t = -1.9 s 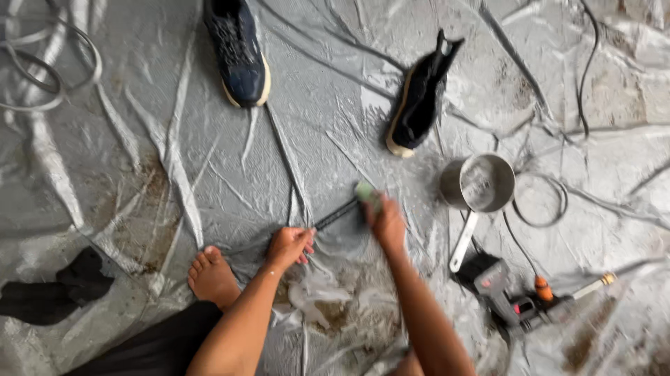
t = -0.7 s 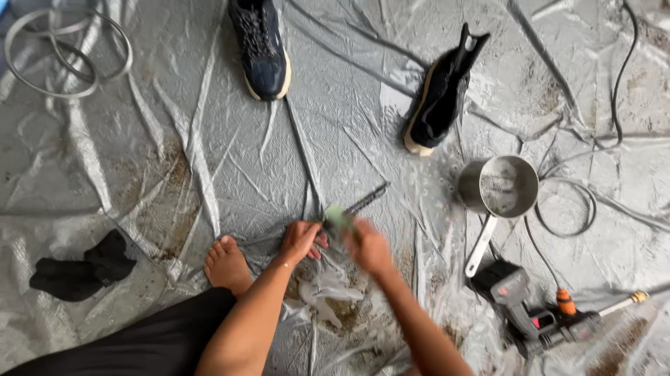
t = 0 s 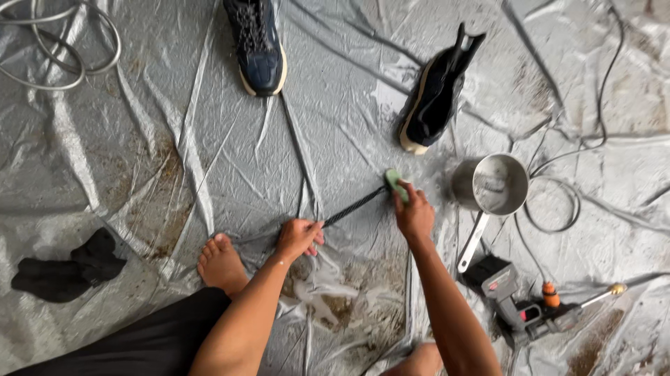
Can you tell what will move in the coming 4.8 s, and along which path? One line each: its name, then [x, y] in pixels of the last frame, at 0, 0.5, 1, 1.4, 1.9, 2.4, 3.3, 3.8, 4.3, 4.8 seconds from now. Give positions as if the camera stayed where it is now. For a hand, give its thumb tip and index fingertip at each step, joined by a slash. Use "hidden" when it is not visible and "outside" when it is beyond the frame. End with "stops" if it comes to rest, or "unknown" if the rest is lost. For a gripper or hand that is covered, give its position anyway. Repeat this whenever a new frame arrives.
black shoelace: [352, 208] [353, 208] [347, 213] [350, 209] [354, 210] [359, 241] [380, 215] [345, 222] [353, 204] [359, 213]
green scrub brush: [397, 185] [404, 186] [375, 187] [382, 184] [394, 185] [373, 213] [391, 183] [363, 237] [513, 187] [500, 189]
left hand: [323, 229]/[323, 243] [324, 227]/[324, 240] [321, 229]/[322, 240] [323, 230]/[323, 242] [327, 229]/[326, 242] [352, 239]/[348, 249] [356, 228]/[353, 245] [347, 239]/[349, 246] [362, 239]/[355, 229] [363, 242]/[367, 254]
right hand: [394, 197]/[397, 186] [402, 198]/[405, 187] [377, 205]/[382, 196] [381, 200]/[385, 188] [386, 198]/[406, 186] [356, 252]/[364, 238] [377, 228]/[380, 217] [351, 259]/[347, 254] [513, 203]/[520, 196] [490, 213]/[497, 215]

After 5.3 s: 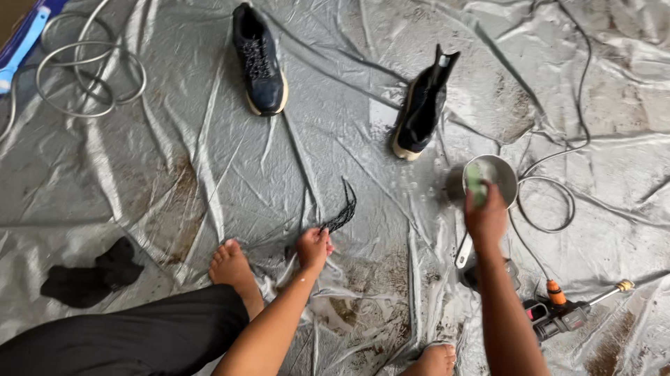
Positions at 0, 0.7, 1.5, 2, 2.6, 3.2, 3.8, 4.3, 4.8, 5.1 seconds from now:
black shoelace: [343, 216] [345, 222] [350, 222] [345, 230] [353, 224] [369, 220] [356, 215] [352, 198] [331, 190] [354, 198]
green scrub brush: [475, 185] [332, 240] [335, 243] [357, 216] [425, 193] [495, 190] stops
cordless pressure washer gun: [544, 317] [544, 317] [544, 317] [544, 317] [544, 317] [544, 317] [557, 318] outside [565, 322] [564, 347]
left hand: [330, 228]/[327, 231] [329, 246]/[328, 248] [334, 247]/[330, 247] [340, 236]/[335, 236] [336, 236]/[332, 234] [363, 230]/[357, 224] [341, 219]/[336, 221] [357, 210]/[352, 205] [323, 195]/[309, 205] [353, 205]/[345, 208]
right hand: [471, 195]/[484, 185] [328, 248]/[332, 242] [332, 253]/[334, 239] [351, 223]/[362, 224] [420, 206]/[432, 194] [530, 306]/[516, 308] [552, 316]/[553, 325] outside [553, 365]/[566, 366] outside

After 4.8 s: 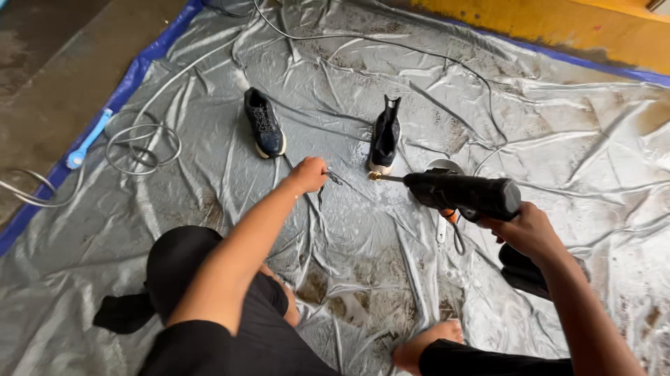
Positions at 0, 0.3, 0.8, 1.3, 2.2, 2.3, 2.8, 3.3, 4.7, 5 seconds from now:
black shoelace: [331, 175] [347, 185] [318, 203] [293, 219] [318, 209] stops
cordless pressure washer gun: [487, 209] [493, 227] [497, 244] [469, 247] [475, 245] [465, 238] [439, 229] [428, 215] [423, 226] [422, 229]
left hand: [326, 182]/[318, 186] [347, 190]/[342, 193] [319, 219]/[312, 220] [326, 224]/[325, 229] [337, 230]/[331, 226] [338, 232]/[338, 228] [344, 230]/[333, 225] [350, 230]/[338, 225] [357, 229]/[338, 223] [357, 229]/[338, 222]
right hand: [484, 228]/[494, 232] [495, 246]/[512, 234] [503, 265]/[513, 254] [476, 263]/[490, 260] [471, 255]/[488, 251] [461, 252]/[482, 254] [430, 239]/[453, 253] [417, 225]/[438, 241] [418, 239]/[439, 241] [419, 240]/[436, 243]

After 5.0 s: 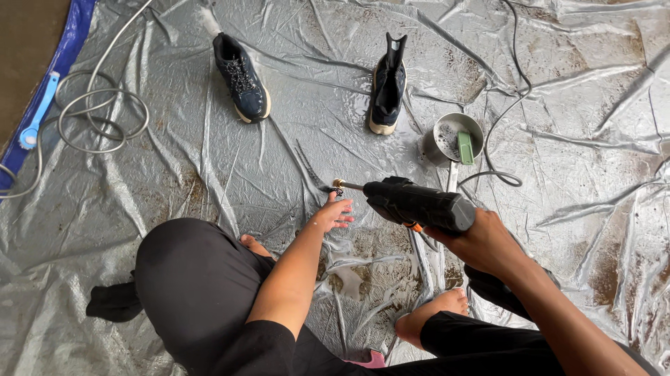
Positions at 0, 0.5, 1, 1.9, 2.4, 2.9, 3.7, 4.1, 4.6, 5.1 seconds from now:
cordless pressure washer gun: [431, 211] [427, 200] [426, 199] [434, 213] [426, 210] [419, 201] [427, 210] [420, 213] [420, 213] [426, 217]
right hand: [429, 237]/[449, 237] [425, 226]/[445, 223] [427, 222]/[438, 217] [430, 237]/[450, 241] [425, 232]/[442, 234] [418, 225]/[435, 228] [426, 232]/[449, 240] [421, 237]/[443, 245] [419, 237]/[444, 244] [427, 237]/[448, 248]

